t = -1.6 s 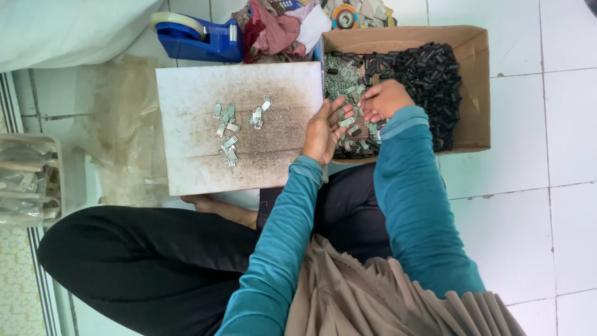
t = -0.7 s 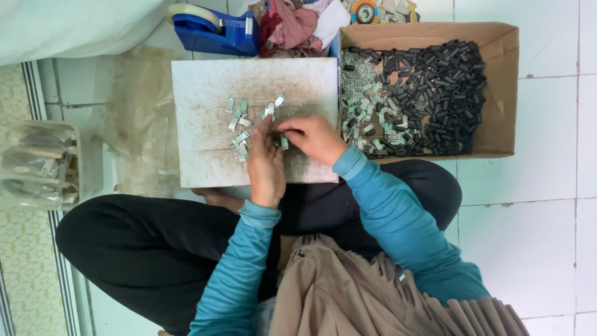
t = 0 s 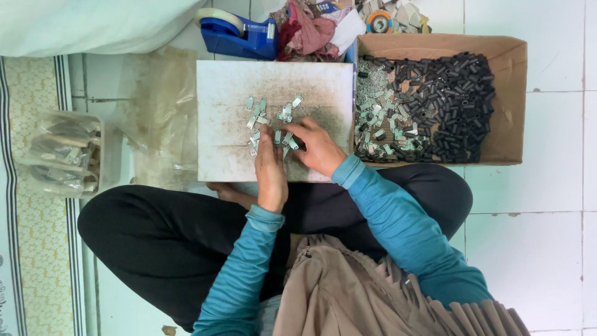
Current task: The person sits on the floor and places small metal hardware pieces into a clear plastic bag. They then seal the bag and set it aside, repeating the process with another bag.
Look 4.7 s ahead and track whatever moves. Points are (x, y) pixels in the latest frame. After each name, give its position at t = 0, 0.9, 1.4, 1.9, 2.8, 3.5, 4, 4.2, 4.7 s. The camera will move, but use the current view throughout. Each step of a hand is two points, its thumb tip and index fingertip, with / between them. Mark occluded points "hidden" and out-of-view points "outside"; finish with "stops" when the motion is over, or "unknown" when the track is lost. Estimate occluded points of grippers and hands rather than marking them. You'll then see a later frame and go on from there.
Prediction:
clear plastic bag: hidden hidden hidden hidden (226, 127) (250, 174) (289, 171) (295, 186) (289, 163)
handful of small metal plates: (287, 140) (314, 163) stops
left hand: (262, 137)/(262, 125) (225, 162)/(226, 148) (212, 131)/(208, 131) (194, 124)/(195, 124) (194, 123)/(193, 123) (221, 144)/(225, 144) (260, 179)/(259, 186) (272, 193)/(274, 201) (242, 164)/(247, 168)
right hand: (290, 150)/(281, 125) (263, 162)/(257, 157) (238, 155)/(237, 149) (237, 152)/(237, 150) (240, 153)/(229, 142) (303, 129)/(281, 128) (346, 143)/(342, 110) (344, 137)/(344, 106) (348, 144)/(373, 96)

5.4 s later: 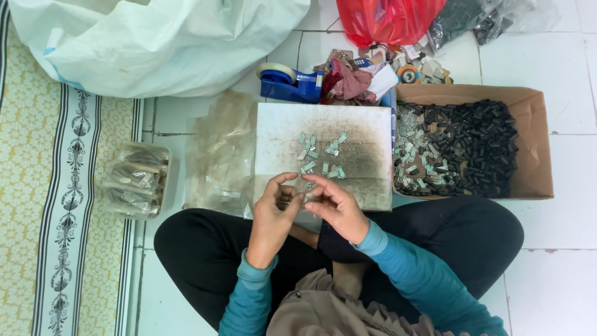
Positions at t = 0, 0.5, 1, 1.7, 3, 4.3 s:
clear plastic bag: (298, 198) (310, 178) (321, 148) (298, 145) (302, 165) (289, 147)
left hand: (303, 196)/(296, 176) (291, 183)/(290, 155) (302, 146)/(321, 142) (274, 134)/(296, 125) (294, 162)/(305, 146) (273, 149)/(289, 120)
right hand: (305, 207)/(307, 173) (329, 160)/(325, 152) (338, 120)/(336, 113) (330, 141)/(330, 135) (332, 141)/(334, 136) (336, 119)/(331, 113)

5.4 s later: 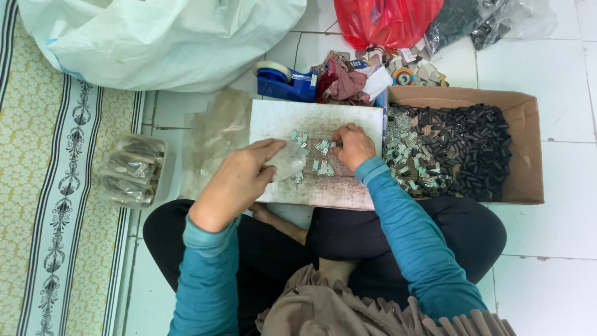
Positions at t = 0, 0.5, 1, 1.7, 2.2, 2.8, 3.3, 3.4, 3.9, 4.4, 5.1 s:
clear plastic bag: (287, 162) (299, 162) (303, 162) (301, 160) (296, 161) (294, 159) (261, 160) (263, 161) (271, 160) (297, 160) (284, 162)
left hand: (272, 163)/(284, 137) (292, 168)/(301, 143) (298, 173)/(304, 145) (302, 172)/(303, 141) (298, 173)/(299, 142) (294, 170)/(296, 140) (257, 180)/(251, 141) (262, 180)/(256, 142) (270, 184)/(263, 137) (302, 175)/(302, 139) (282, 182)/(280, 142)
right hand: (332, 151)/(336, 142) (335, 146)/(334, 137) (333, 147)/(338, 137) (316, 149)/(318, 139) (319, 162)/(323, 153) (308, 150)/(309, 141) (324, 155)/(326, 149) (325, 163)/(329, 152) (332, 151)/(336, 150) (318, 151)/(317, 143) (324, 163)/(326, 159)

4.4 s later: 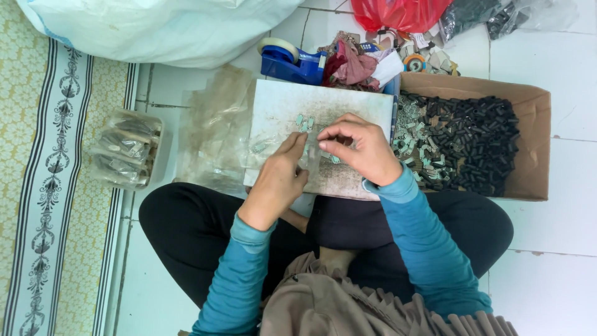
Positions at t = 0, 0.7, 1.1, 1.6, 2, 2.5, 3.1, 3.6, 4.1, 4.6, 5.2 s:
clear plastic bag: (300, 154) (287, 156) (293, 153) (264, 154) (286, 143) (283, 123) (290, 136) (277, 133) (270, 141) (284, 153) (283, 150)
left hand: (305, 169)/(306, 132) (284, 177)/(283, 135) (291, 172)/(288, 131) (263, 185)/(250, 130) (280, 158)/(275, 114) (268, 134)/(274, 96) (281, 141)/(286, 97) (262, 141)/(266, 101) (257, 160)/(260, 116) (274, 167)/(277, 123) (275, 161)/(276, 115)
right hand: (322, 145)/(322, 136) (324, 154)/(326, 151) (316, 137)/(320, 129) (333, 157)/(336, 144) (334, 159)/(334, 153) (336, 148)/(335, 142) (291, 115)/(280, 109) (340, 130)/(337, 120) (334, 144)/(336, 141) (338, 127)/(336, 123) (295, 129)/(280, 126)

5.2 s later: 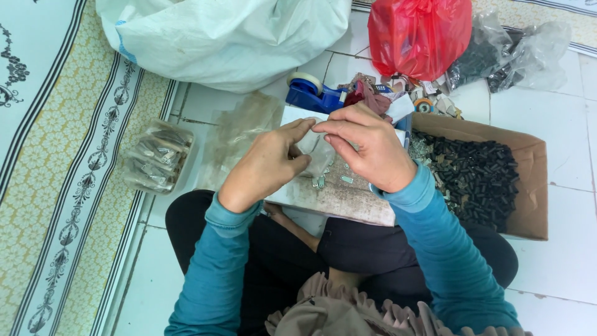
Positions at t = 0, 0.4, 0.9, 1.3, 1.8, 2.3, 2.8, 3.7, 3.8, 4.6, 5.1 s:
clear plastic bag: (315, 149) (309, 142) (308, 139) (314, 143) (314, 146) (321, 140) (320, 146) (310, 139) (308, 140) (301, 144) (300, 141)
left hand: (309, 157)/(312, 120) (298, 157)/(305, 114) (297, 156)/(304, 108) (304, 156)/(314, 121) (303, 165)/(308, 115) (308, 158)/(313, 118) (309, 159)/(312, 121) (292, 152)/(297, 115) (295, 153)/(300, 113) (292, 158)/(295, 120) (292, 159)/(296, 115)
right hand: (329, 131)/(318, 127) (344, 137)/(328, 138) (350, 163)/(349, 157) (352, 175)/(354, 171) (356, 159)/(352, 153) (351, 165)/(351, 160) (352, 158)/(354, 154) (344, 135)/(343, 128) (334, 156)/(334, 147) (350, 155)/(343, 143) (358, 149)/(353, 136)

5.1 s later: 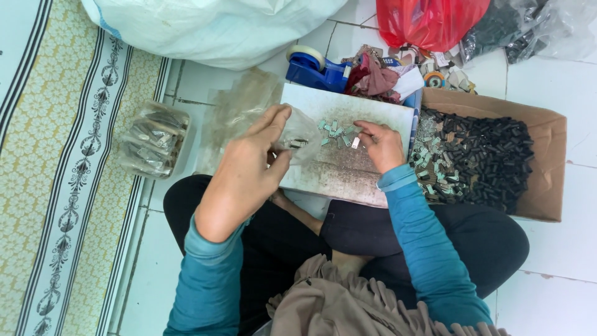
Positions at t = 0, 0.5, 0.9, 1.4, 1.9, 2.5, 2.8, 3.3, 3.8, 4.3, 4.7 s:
clear plastic bag: (295, 136) (318, 135) (307, 138) (309, 134) (307, 126) (312, 142) (306, 142) (311, 140) (313, 138) (291, 129) (298, 126)
left hand: (286, 156)/(290, 107) (308, 148)/(311, 108) (292, 154)/(301, 108) (295, 150)/(301, 105) (293, 146)/(298, 99) (297, 159)/(307, 110) (291, 155)/(299, 112) (297, 153)/(304, 108) (299, 151)/(307, 106) (282, 144)/(280, 99) (288, 149)/(288, 100)
right hand: (361, 135)/(356, 122) (354, 117)/(345, 100) (348, 118)/(341, 105) (351, 107)/(341, 99) (365, 146)/(362, 134) (354, 134)/(351, 123) (355, 137)/(352, 130) (360, 117)/(362, 112) (328, 120)/(326, 112) (331, 130)/(328, 124) (327, 149)/(328, 144)

